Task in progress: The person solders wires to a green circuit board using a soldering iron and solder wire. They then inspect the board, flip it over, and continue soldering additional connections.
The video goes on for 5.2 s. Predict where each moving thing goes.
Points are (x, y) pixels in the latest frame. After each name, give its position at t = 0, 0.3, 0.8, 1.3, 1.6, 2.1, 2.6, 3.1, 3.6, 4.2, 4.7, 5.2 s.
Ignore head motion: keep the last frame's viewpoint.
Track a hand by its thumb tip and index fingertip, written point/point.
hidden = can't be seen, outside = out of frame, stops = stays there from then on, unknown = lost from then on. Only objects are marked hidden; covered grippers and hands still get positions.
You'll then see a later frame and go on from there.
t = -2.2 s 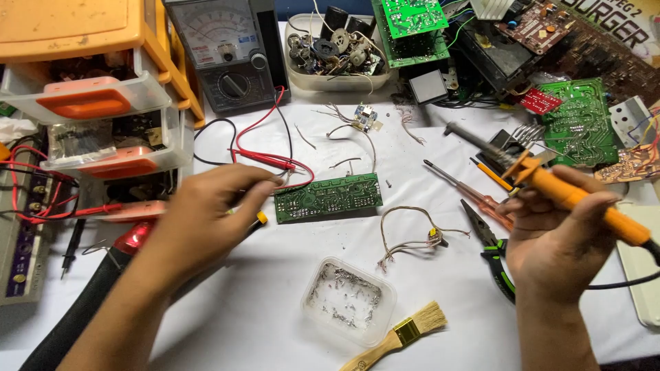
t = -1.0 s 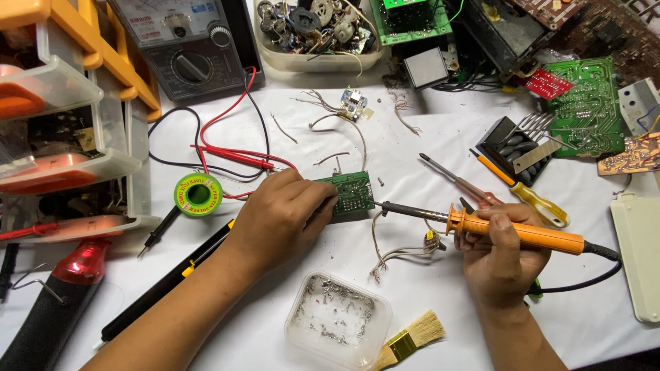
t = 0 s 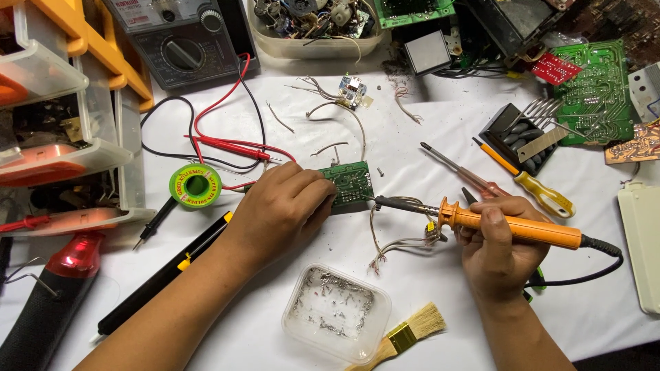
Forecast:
orange soldering iron: (472, 220) (469, 219) (468, 218) (468, 217) (468, 216) (468, 217) (469, 217) (468, 217) (479, 217) (471, 225) (464, 225) (460, 225)
right hand: (490, 209)/(475, 213) (488, 208)/(473, 215) (488, 207)/(472, 214) (489, 207)/(473, 211) (488, 207)/(473, 212) (489, 210)/(474, 210) (489, 210)/(475, 210) (488, 208)/(472, 212) (503, 211)/(487, 212) (489, 218)/(474, 220) (483, 218)/(469, 219) (478, 217)/(468, 219)

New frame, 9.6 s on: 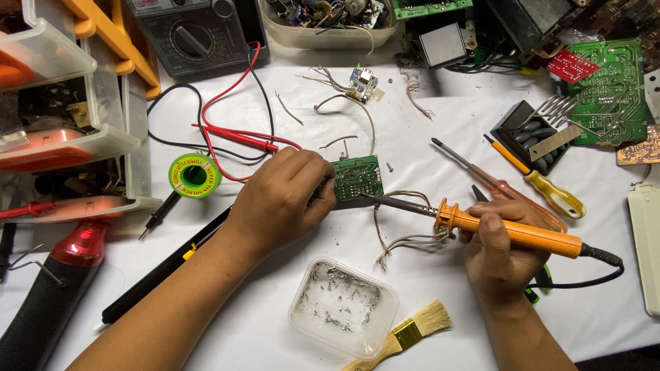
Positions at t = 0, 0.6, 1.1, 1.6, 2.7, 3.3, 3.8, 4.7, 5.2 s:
orange soldering iron: (469, 223) (483, 222) (478, 222) (474, 222) (472, 226) (472, 226) (472, 226) (478, 227) (494, 222)
left hand: (329, 177)/(323, 180) (328, 180)/(326, 180) (331, 187)/(334, 190) (333, 189)/(333, 192) (333, 188)/(332, 193) (335, 189)/(332, 194) (336, 188)/(333, 194) (335, 179)/(332, 183) (334, 175)/(330, 175)
right hand: (489, 216)/(477, 215) (505, 215)/(488, 218) (499, 215)/(483, 216) (495, 215)/(479, 215) (492, 222)/(484, 221) (493, 222)/(485, 223) (492, 221)/(484, 222) (497, 221)/(488, 220) (517, 217)/(503, 221)

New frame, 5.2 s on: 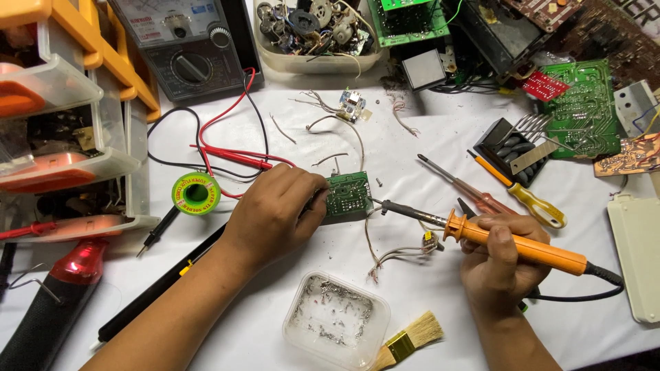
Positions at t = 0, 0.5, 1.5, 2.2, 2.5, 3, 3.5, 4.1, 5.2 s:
orange soldering iron: (478, 234) (479, 234) (477, 229) (529, 219) outside outside (645, 137) (625, 147) (656, 158)
left hand: (325, 192)/(321, 192) (323, 191)/(319, 193) (328, 195)/(321, 197) (309, 180)/(307, 182) (310, 183)/(308, 187) (306, 184)/(304, 188) (306, 184)/(304, 188) (304, 186)/(302, 187) (329, 217)/(322, 172)
right hand: (499, 228)/(488, 233) (499, 227)/(485, 230) (499, 221)/(481, 222) (557, 218)/(547, 218) outside outside outside (657, 135)/(638, 142) (420, 169)/(418, 154)

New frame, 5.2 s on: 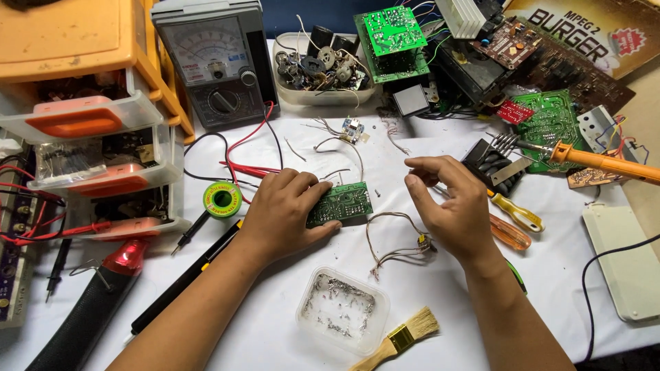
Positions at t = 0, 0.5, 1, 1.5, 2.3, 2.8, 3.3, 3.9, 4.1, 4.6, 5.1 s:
long green circuit board: (330, 204) (328, 190) (324, 185) (322, 184) (325, 187) (335, 196) (335, 199) (335, 200) (336, 200) (337, 196) (328, 169)
beige wire with stripped ends: (392, 213) (392, 213) (392, 213) (392, 213) (392, 213) (392, 213) (392, 213) (392, 213) (379, 217) (427, 189) (424, 184)
left hand: (336, 222)/(329, 183) (334, 206)/(325, 169) (331, 204)/(324, 164) (328, 204)/(323, 165) (333, 205)/(322, 163) (337, 213)/(331, 171) (334, 218)/(332, 179) (335, 219)/(331, 180) (335, 219)/(331, 179) (337, 214)/(330, 174) (314, 186)/(328, 162)
right hand: (409, 175)/(407, 163) (397, 189)/(392, 180) (383, 198)/(378, 190) (383, 197)/(379, 191) (384, 195)/(379, 188) (426, 177)/(413, 160) (449, 182)/(427, 188) (394, 211)/(391, 202) (387, 219)/(383, 213) (435, 192)/(428, 189) (438, 179)/(424, 182)

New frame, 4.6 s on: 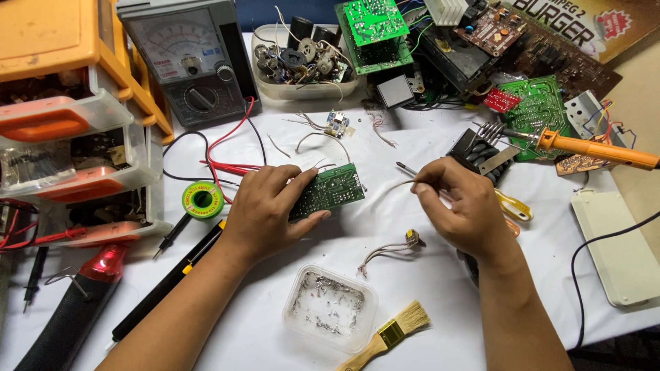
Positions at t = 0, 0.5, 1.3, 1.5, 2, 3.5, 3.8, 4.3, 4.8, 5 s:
long green circuit board: (322, 192) (309, 165) (265, 161) (294, 176) (322, 182) (335, 179) (344, 186) (344, 198) stops
beige wire with stripped ends: (411, 181) (408, 176) (393, 186) (392, 184) (381, 181) (375, 184) (372, 188) (371, 186) (363, 193) (364, 192)
left hand: (323, 210)/(314, 169) (295, 182)/(310, 157) (243, 149)/(288, 135) (269, 158)/(316, 156) (307, 190)/(329, 173) (318, 202)/(331, 173) (326, 209)/(342, 177) (320, 202)/(348, 187) (323, 211)/(352, 194) (326, 213)/(353, 192)
right hand: (421, 184)/(414, 181) (423, 171)/(409, 174) (404, 183)/(395, 180) (399, 184)/(393, 182) (386, 191)/(393, 190) (379, 186)/(375, 186) (376, 192)/(372, 193) (375, 193)/(372, 190) (369, 200)/(365, 197) (374, 197)/(367, 194)

